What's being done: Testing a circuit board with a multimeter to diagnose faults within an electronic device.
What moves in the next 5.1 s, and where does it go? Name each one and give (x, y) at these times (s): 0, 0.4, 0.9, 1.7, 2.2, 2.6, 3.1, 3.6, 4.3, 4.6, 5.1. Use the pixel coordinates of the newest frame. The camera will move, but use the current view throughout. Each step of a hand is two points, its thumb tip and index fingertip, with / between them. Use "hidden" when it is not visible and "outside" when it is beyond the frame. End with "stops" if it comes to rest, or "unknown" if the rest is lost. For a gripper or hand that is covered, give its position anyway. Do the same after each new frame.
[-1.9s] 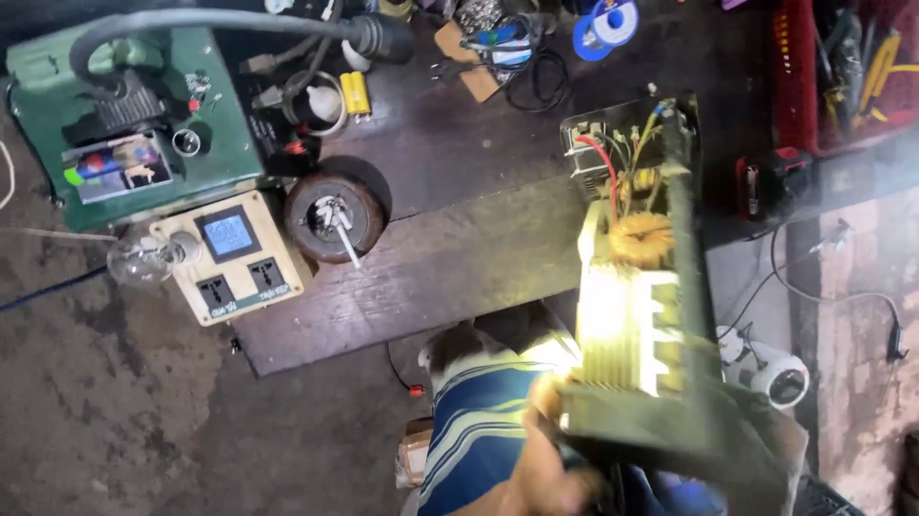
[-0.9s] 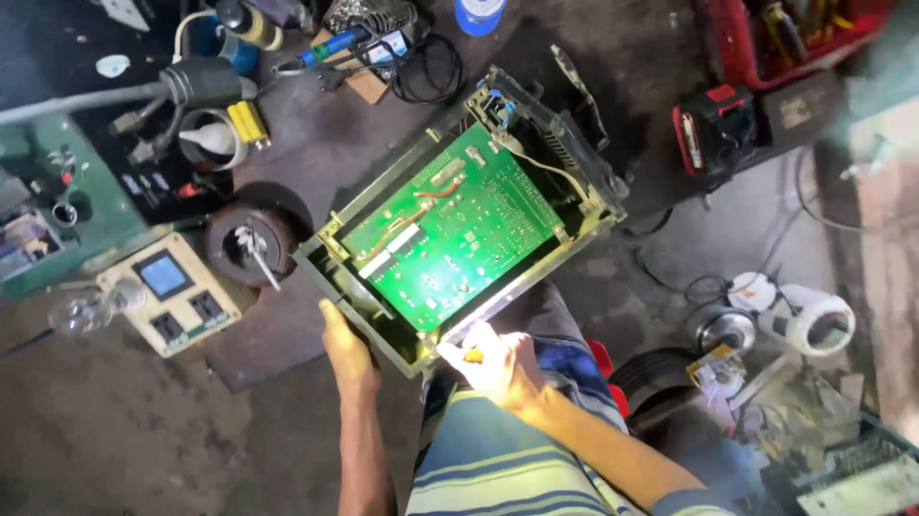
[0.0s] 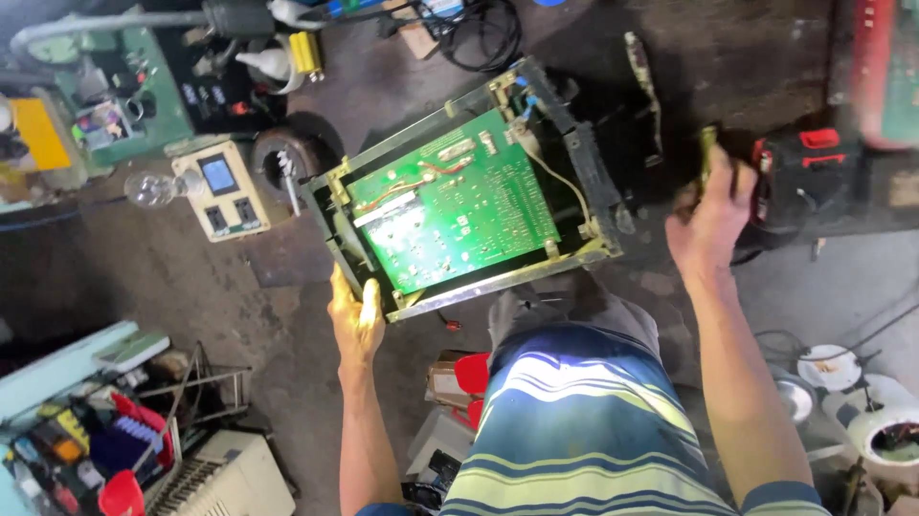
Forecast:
yellow screwdriver: (708, 152) (696, 143) (679, 152) (712, 154) stops
red multimeter: hidden hidden hidden hidden hidden hidden hidden (611, 228) (615, 341) (480, 422) (289, 413)
test probe with red lead: hidden hidden hidden hidden hidden hidden hidden hidden hidden (629, 332) (661, 341)
test probe with black lead: hidden hidden hidden hidden hidden hidden hidden hidden hidden (622, 328) (706, 333)
left hand: (368, 282)/(344, 250) (366, 282)/(341, 252) (363, 281)/(340, 254) (403, 327)/(370, 313) (484, 287)/(496, 278) unknown
right hand: (696, 203)/(715, 145) (690, 185)/(676, 151) (665, 212)/(669, 167) (700, 340)/(701, 326) (651, 291)/(651, 282) (656, 256)/(658, 248) (651, 218)/(657, 209) (627, 222)/(636, 202) (641, 322)/(639, 311) (619, 338)/(614, 328) (660, 329)/(652, 339)

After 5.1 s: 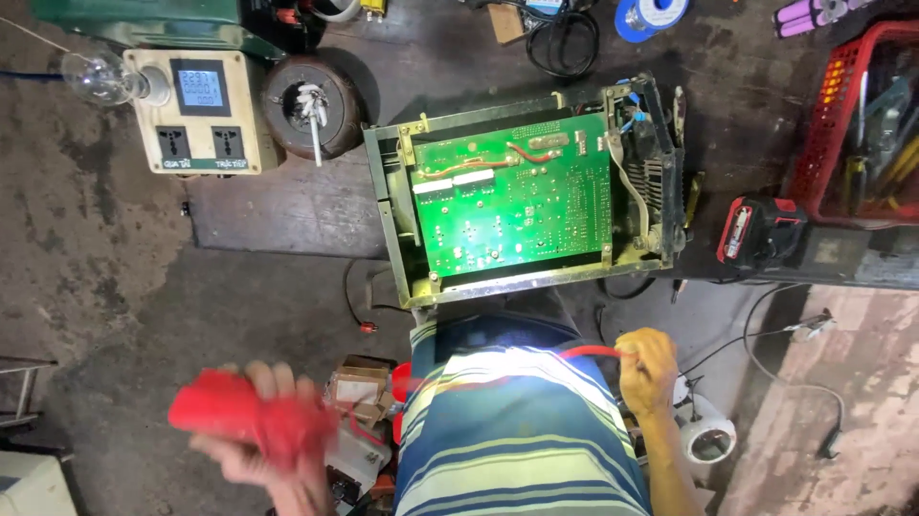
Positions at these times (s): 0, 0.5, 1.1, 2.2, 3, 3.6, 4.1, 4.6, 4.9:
red multimeter: (251, 413) (294, 302) (350, 224) stops
test probe with red lead: (632, 355) (731, 368) (710, 359) (639, 300) (645, 292) (636, 293) (571, 355) (615, 284) (599, 281)
test probe with black lead: (660, 351) (737, 362) (706, 336) (628, 285) (634, 279) (624, 283) (527, 330) (491, 292) (497, 294)
left hand: (232, 428)/(235, 390) (256, 310)/(262, 309) (336, 212)/(322, 203) (356, 231)/(341, 236) (339, 218)/(356, 220) (356, 230)/(349, 237) (530, 353)/(549, 324) (489, 313)/(480, 311) (507, 301)/(498, 302)
right hand: (634, 345)/(621, 354) (785, 395)/(748, 367) (746, 363)/(725, 352) (674, 299)/(653, 285) (684, 291)/(655, 285) (704, 303)/(654, 293) (563, 357)/(556, 337) (579, 280)/(585, 268) (563, 276)/(570, 269)

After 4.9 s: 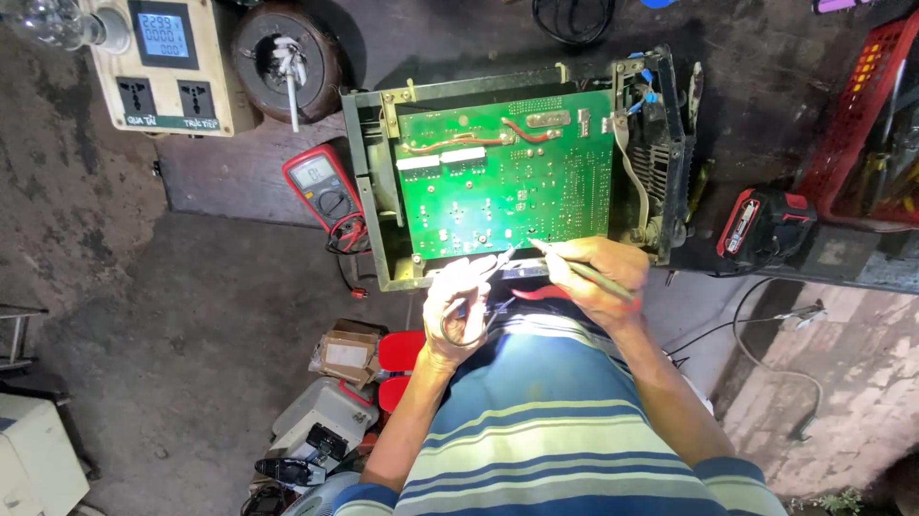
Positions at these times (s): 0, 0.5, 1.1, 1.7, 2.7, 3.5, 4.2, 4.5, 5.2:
test probe with red lead: (586, 272) (584, 274) (580, 273) (574, 271) stops
left hand: (488, 287)/(478, 288) (489, 281)/(481, 284) (485, 281)/(475, 284) (482, 278)/(475, 283) (476, 296)/(481, 284) (483, 285)/(485, 286) (496, 282)/(500, 270) stops

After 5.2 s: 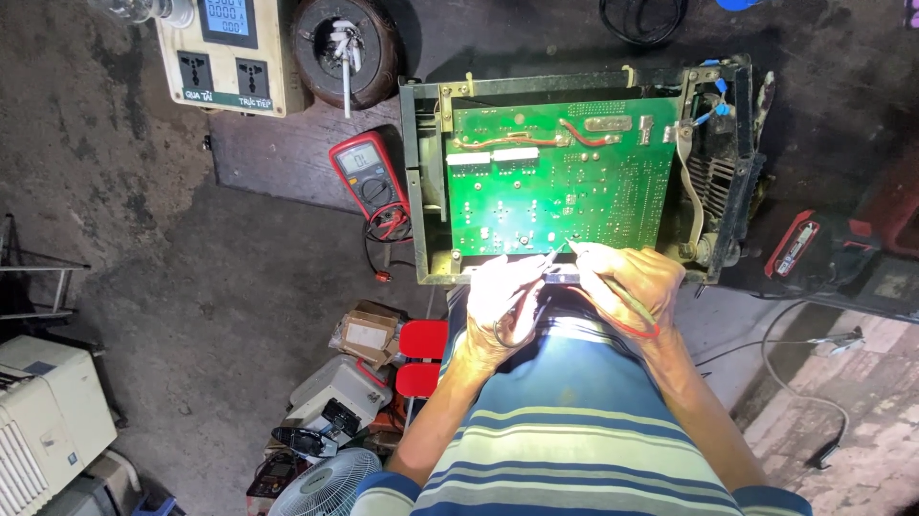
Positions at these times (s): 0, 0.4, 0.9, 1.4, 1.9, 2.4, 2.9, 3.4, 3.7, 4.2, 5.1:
left hand: (539, 284)/(540, 275) (539, 281)/(542, 274) (539, 279)/(538, 278) (540, 282)/(540, 275) (550, 308)/(537, 267) (537, 271)/(537, 272) (539, 269)/(539, 269) (542, 271)/(541, 271) (543, 275)/(545, 269) (541, 271)/(541, 270) (533, 298)/(532, 284)

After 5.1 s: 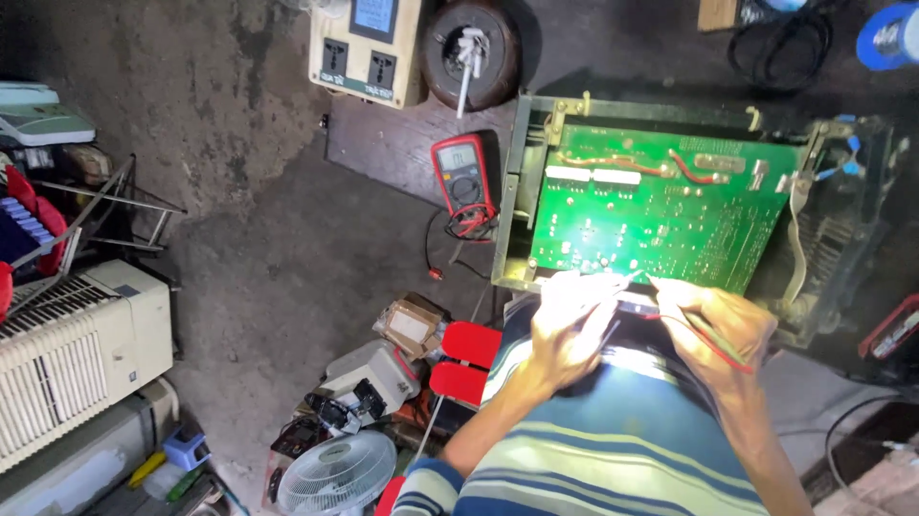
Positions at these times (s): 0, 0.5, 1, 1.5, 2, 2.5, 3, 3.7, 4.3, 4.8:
test probe with black lead: (603, 298) (456, 210) (468, 211) (468, 207) (448, 353) (468, 214) (463, 293) (605, 288) stops
left hand: (608, 320)/(610, 305) (443, 221)/(455, 186) (444, 220)/(467, 186) (446, 215)/(467, 184) (456, 335)/(464, 293) (455, 218)/(465, 191) (453, 315)/(479, 288) (620, 303)/(628, 286) (622, 291)/(628, 276) (620, 290)/(627, 278)

